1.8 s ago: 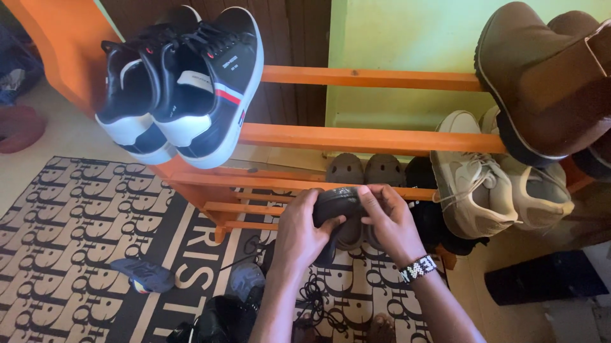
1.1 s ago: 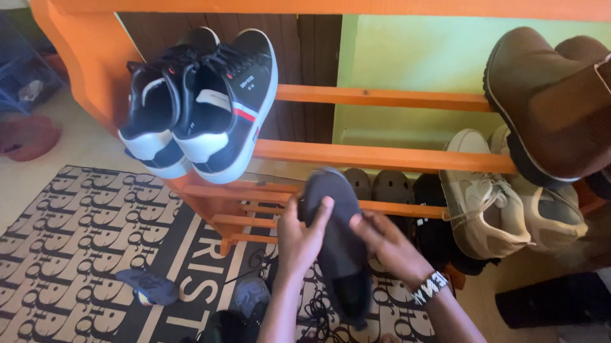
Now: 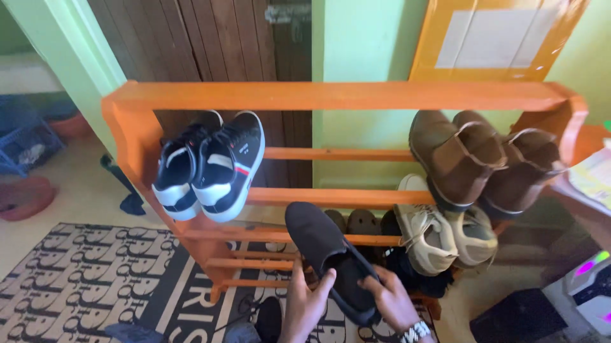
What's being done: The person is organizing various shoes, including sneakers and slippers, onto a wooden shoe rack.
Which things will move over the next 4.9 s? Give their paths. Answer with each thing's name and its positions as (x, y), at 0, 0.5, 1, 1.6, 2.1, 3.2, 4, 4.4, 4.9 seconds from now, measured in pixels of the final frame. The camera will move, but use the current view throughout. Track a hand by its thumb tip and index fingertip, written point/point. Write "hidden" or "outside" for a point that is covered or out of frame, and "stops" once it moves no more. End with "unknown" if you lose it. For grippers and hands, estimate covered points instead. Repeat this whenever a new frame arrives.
black slip-on shoe: (331, 259) (352, 279) (369, 253) (378, 222) (377, 222) (377, 216) stops
left hand: (333, 269)/(306, 248) (361, 299)/(334, 271) (370, 282)/(357, 279) (367, 247)/(360, 244) (366, 242)/(358, 238) (337, 265)/(334, 249) (283, 322)/(281, 317) (283, 331)/(280, 331) (285, 329)/(279, 323)
right hand: (364, 283)/(357, 280) (379, 299)/(371, 299) (384, 272)/(381, 272) (380, 243)/(379, 243) (384, 243)/(391, 243) (343, 258)/(341, 247) (295, 308)/(304, 312) (298, 316)/(307, 316) (292, 326)/(293, 320)

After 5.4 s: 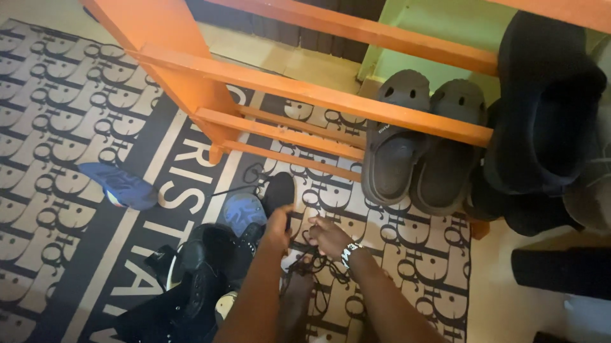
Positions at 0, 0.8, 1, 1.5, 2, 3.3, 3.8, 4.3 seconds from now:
black slip-on shoe: (279, 195) (304, 187) (304, 220) (363, 184) (508, 218) (469, 128) (468, 112) (469, 112)
left hand: (290, 206)/(292, 209) (298, 200)/(298, 200) (296, 203)/(294, 204) (347, 171)/(349, 160) (527, 196)/(511, 157) (446, 148)/(425, 133) (454, 166)/(413, 148) (456, 165)/(410, 144)
right hand: (312, 229)/(309, 221) (302, 230)/(320, 203) (306, 238)/(334, 195) (364, 255)/(371, 212) (516, 240)/(489, 248) (459, 195)/(458, 168) (463, 183)/(468, 164) (473, 190)/(485, 176)

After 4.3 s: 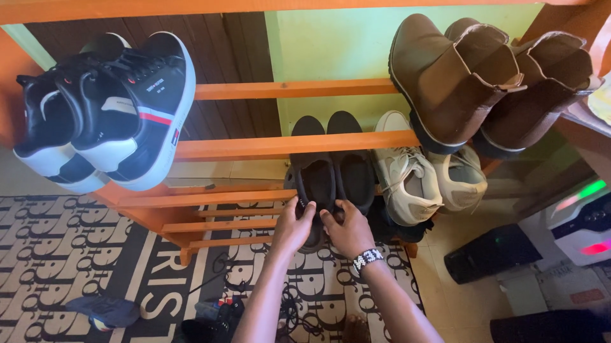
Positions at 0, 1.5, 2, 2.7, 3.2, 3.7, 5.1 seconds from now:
blue slide sandal with red strap: (214, 292) (214, 292) (214, 292) (214, 292) (214, 292) (228, 287) (212, 273)
left hand: (314, 202)/(296, 197) (247, 225)/(249, 223) (210, 303)/(214, 298) (262, 281)/(268, 279) (280, 293)/(263, 295) (269, 291)/(258, 294) (199, 304)/(194, 292)
right hand: (322, 214)/(337, 204) (245, 230)/(250, 233) (224, 297)/(229, 289) (262, 285)/(261, 266) (273, 286)/(276, 274) (273, 280)/(275, 274) (227, 313)/(232, 315)

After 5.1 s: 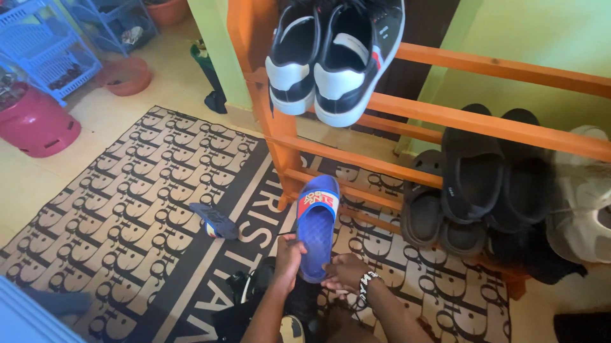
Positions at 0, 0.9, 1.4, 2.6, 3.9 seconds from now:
blue slide sandal with red strap: (317, 227) (324, 163) (319, 161) stops
blue slide sandal with red strap: (215, 221) (215, 221) (215, 221) (215, 221) (231, 209)
left hand: (302, 249)/(297, 237) (309, 204)/(305, 198) (299, 216)/(296, 211) (242, 242)/(243, 242) (247, 211)/(241, 211)
right hand: (324, 266)/(324, 270) (324, 202)/(330, 193) (301, 231)/(299, 232) (249, 245)/(237, 219) (258, 232)/(248, 203)

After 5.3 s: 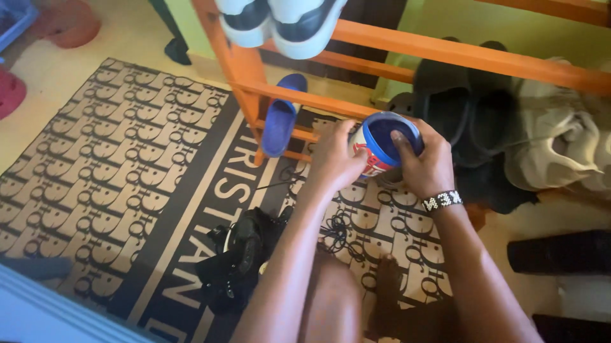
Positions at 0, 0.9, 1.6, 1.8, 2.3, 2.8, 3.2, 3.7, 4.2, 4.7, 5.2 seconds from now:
blue slide sandal with red strap: (387, 143) (371, 161) (312, 178) (309, 178) (313, 157) (311, 135) (314, 126) stops
left hand: (365, 152)/(353, 126) (362, 168)/(351, 149) (308, 156)/(307, 166) (305, 158)/(302, 164) (298, 166)/(294, 167) (292, 164)/(291, 164) (292, 160)/(291, 155) (293, 160)/(291, 157) (294, 162)/(296, 163) (292, 133)/(299, 131) (278, 165)/(288, 162)
right hand: (394, 134)/(397, 122) (404, 125)/(399, 128) (313, 198)/(320, 202) (309, 199)/(318, 206) (313, 179)/(321, 177) (305, 165)/(321, 151) (300, 158)/(312, 148) (297, 165)/(311, 151) (297, 165)/(302, 151) (292, 143)/(285, 148) (279, 182)/(282, 178)

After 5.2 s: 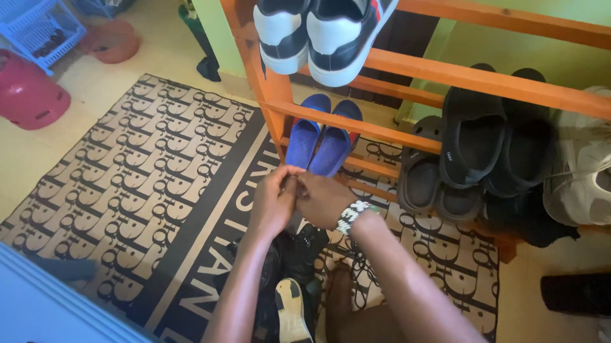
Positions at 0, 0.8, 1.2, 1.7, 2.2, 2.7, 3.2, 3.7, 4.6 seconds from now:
black high-top sneaker with cream sole: (292, 311) (292, 311) (292, 311) (303, 318) (303, 307) (296, 261) (365, 211) (412, 201) (427, 171)
left hand: (298, 178)/(308, 176) (283, 256)/(283, 257) (299, 274)/(281, 265) (308, 287)/(282, 278) (313, 286)/(281, 270) (309, 239)/(284, 220) (366, 236)/(340, 203) (410, 200)/(381, 172) (365, 163)/(375, 149)
right hand: (298, 196)/(301, 193) (299, 262)/(302, 247) (302, 265)/(303, 245) (294, 257)/(300, 239) (297, 252)/(303, 237) (307, 222)/(318, 222) (373, 195)/(360, 210) (418, 225)/(411, 202) (425, 196)/(417, 202)

